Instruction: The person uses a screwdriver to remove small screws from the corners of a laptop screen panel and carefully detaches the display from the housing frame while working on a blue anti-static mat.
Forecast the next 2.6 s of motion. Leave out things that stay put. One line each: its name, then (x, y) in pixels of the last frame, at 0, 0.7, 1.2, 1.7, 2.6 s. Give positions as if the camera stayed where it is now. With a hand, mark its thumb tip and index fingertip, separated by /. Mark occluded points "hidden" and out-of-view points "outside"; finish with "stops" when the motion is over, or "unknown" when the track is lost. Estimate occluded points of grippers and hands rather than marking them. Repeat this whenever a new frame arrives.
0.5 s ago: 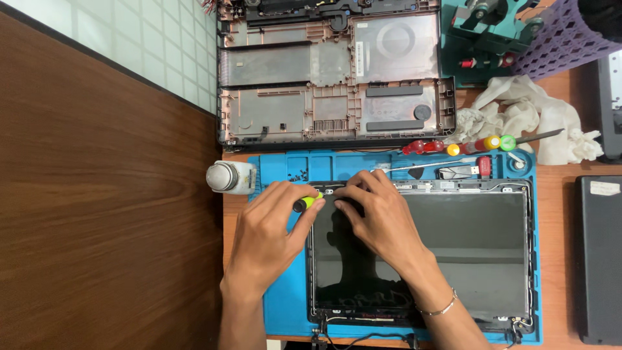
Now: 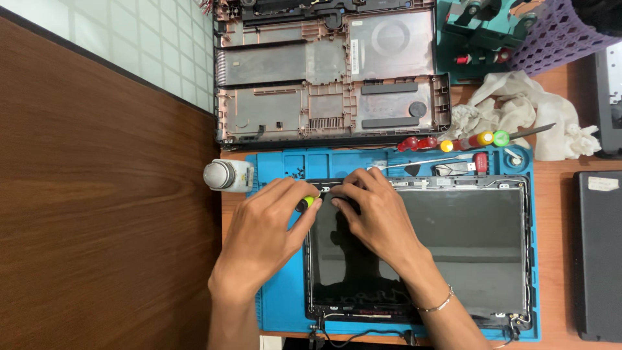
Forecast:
yellow-green and black screwdriver: (307, 202) (307, 192) (316, 193) stops
left hand: (317, 203)/(311, 195) (320, 188)/(302, 191) (317, 197)/(310, 190) (302, 209)/(312, 195) (313, 205)/(301, 199)

